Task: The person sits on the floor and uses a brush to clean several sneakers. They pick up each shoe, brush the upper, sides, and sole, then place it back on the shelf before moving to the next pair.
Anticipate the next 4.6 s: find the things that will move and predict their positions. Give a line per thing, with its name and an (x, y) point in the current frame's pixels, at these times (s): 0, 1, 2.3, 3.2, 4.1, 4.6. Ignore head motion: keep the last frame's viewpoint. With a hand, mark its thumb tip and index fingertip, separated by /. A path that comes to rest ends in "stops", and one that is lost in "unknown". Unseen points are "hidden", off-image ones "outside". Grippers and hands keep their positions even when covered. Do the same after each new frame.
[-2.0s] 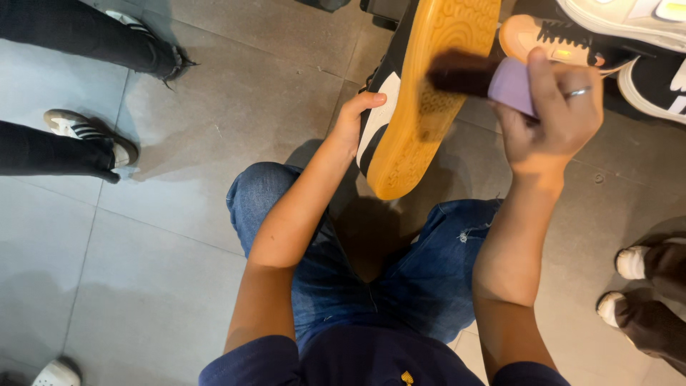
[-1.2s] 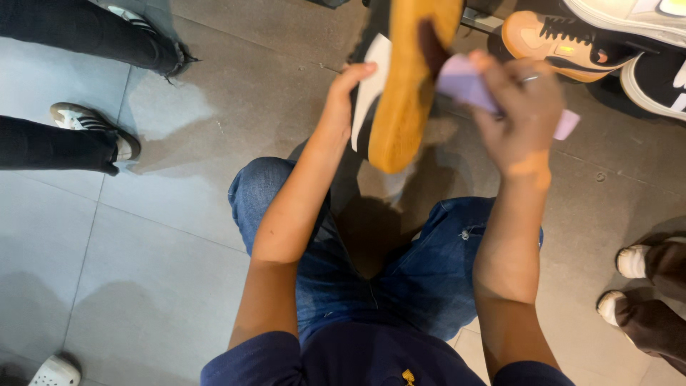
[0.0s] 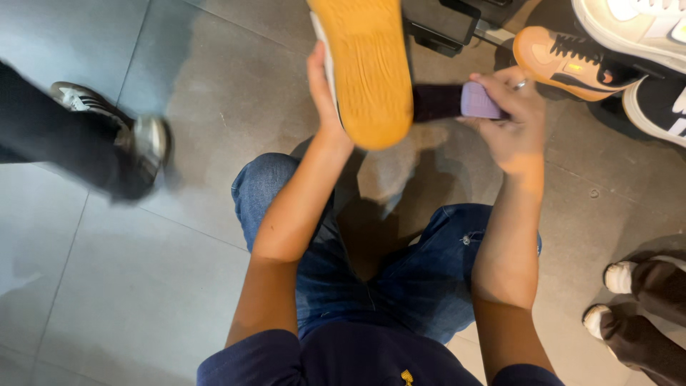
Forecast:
purple brush with dark bristles: (463, 101) (499, 104) (479, 108) (483, 108) (478, 61) (482, 43)
black sneaker with white stripe and gum sole: (362, 59) (439, 85) (382, 43) (400, 74) (430, 2) outside
left hand: (326, 53)/(367, 58) (428, 105)/(413, 63) (308, 60)/(347, 29) (382, 47)/(348, 66) outside outside
right hand: (457, 119)/(473, 85) (512, 123)/(508, 83) (462, 120)/(491, 77) (487, 84)/(469, 90) (507, 22)/(489, 32) outside/(507, 11)

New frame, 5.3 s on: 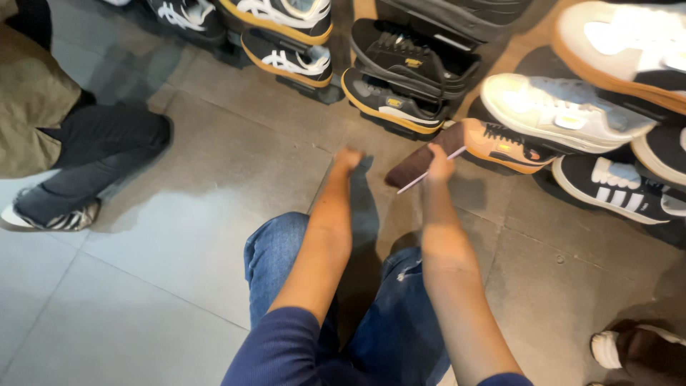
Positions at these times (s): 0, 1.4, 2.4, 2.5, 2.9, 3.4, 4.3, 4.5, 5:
purple brush with dark bristles: (427, 158) (396, 154) (459, 115) (464, 112) (468, 122) (422, 148) (339, 139) (388, 106) (374, 125)
all-black Puma suede sneaker: (409, 58) (409, 58) (404, 67) (405, 65) (407, 84) (359, 94) (304, 136) (319, 150) (308, 152)
left hand: (377, 147)/(358, 142) (358, 69)/(360, 59) (371, 60)/(351, 25) (375, 60)/(356, 27) (375, 106)/(352, 47) (334, 137)/(265, 54) (287, 110)/(305, 119) (303, 125)/(316, 132) (321, 145)/(320, 127)
right hand: (423, 137)/(439, 146) (380, 158)/(389, 139) (489, 99)/(488, 91) (491, 98)/(490, 90) (488, 114)/(489, 103) (449, 139)/(444, 130) (345, 157)/(356, 125) (386, 122)/(402, 100) (381, 131)/(394, 109)

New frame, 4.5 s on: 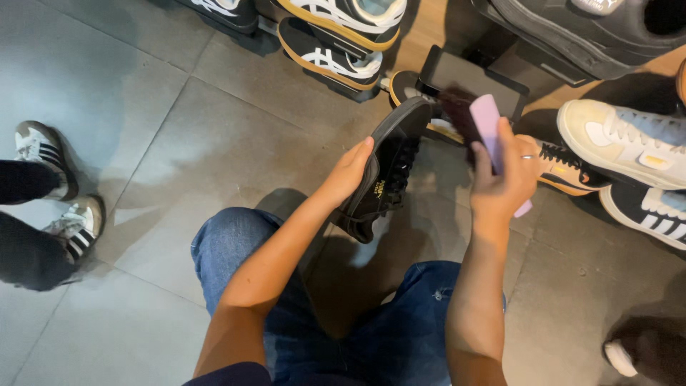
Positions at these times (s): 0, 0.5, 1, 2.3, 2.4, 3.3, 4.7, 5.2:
purple brush with dark bristles: (480, 131) (459, 149) (437, 150) (414, 164) (437, 148) (429, 144) (422, 182) (435, 153)
all-black Puma suede sneaker: (386, 169) (380, 177) (377, 180) (370, 161) (371, 153) (337, 137) (313, 132) (367, 166)
left hand: (372, 144)/(376, 144) (404, 175)/(388, 144) (377, 152)/(385, 139) (355, 128)/(365, 129) (350, 128)/(362, 128) (309, 125)/(337, 120) (277, 121)/(309, 112) (354, 139)/(362, 131)
right hand: (474, 147)/(503, 127) (467, 156)/(486, 134) (452, 158)/(459, 136) (426, 167)/(438, 148) (444, 150)/(454, 136) (423, 164)/(443, 143) (425, 193)/(434, 177) (437, 163)/(455, 138)

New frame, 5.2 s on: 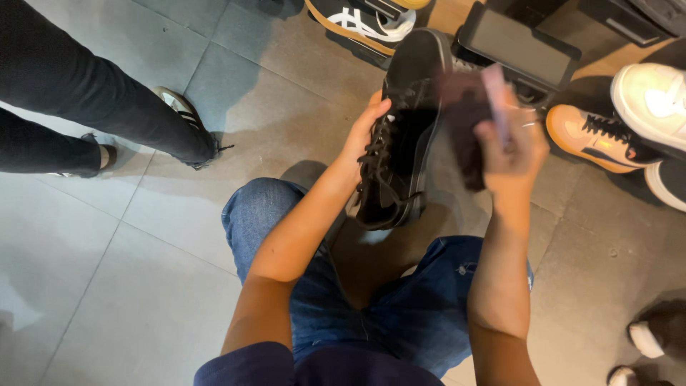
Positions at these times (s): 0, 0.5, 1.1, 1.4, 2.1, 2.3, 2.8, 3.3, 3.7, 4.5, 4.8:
purple brush with dark bristles: (477, 120) (459, 120) (499, 125) (509, 106) (514, 109) (446, 143) (476, 122) (499, 118) (493, 118) (482, 128) (457, 137)
all-black Puma suede sneaker: (401, 134) (409, 140) (414, 142) (418, 151) (415, 145) (400, 120) (377, 109) (366, 91) (368, 90) (382, 73) (363, 76)
left hand: (389, 105)/(397, 97) (398, 112)/(413, 122) (404, 143)/(419, 121) (409, 146)/(424, 112) (402, 138)/(421, 110) (385, 122)/(375, 85) (361, 104)/(364, 93) (327, 87)/(355, 79) (326, 86)/(360, 77) (379, 111)/(350, 71) (365, 99)/(359, 73)
right hand: (479, 132)/(502, 104) (463, 135)/(491, 102) (508, 137)/(512, 135) (509, 115)/(541, 94) (514, 117)/(549, 96) (451, 150)/(462, 119) (470, 135)/(486, 114) (505, 131)/(525, 94) (490, 135)/(509, 105) (497, 122)/(481, 116) (466, 120)/(457, 113)

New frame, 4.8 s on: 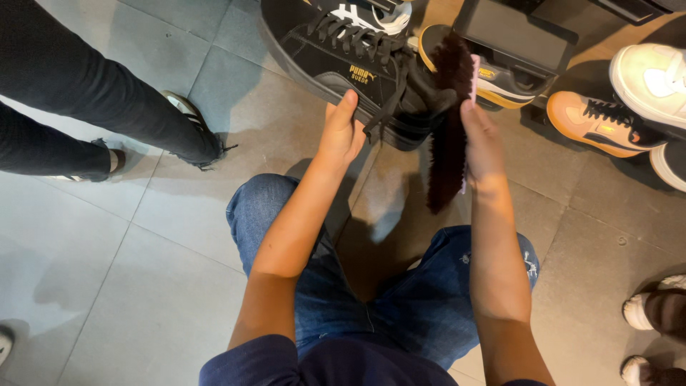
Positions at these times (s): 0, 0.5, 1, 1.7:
purple brush with dark bristles: (454, 123) (413, 114) (463, 93) (461, 109)
all-black Puma suede sneaker: (359, 66) (337, 74) (327, 69) (407, 133)
left hand: (361, 89)/(355, 64) (371, 93)/(344, 67) (368, 86)/(300, 102) (412, 167)/(403, 125)
right hand: (462, 106)/(454, 100) (409, 135)/(444, 105) (453, 111)/(482, 87) (461, 133)/(473, 104)

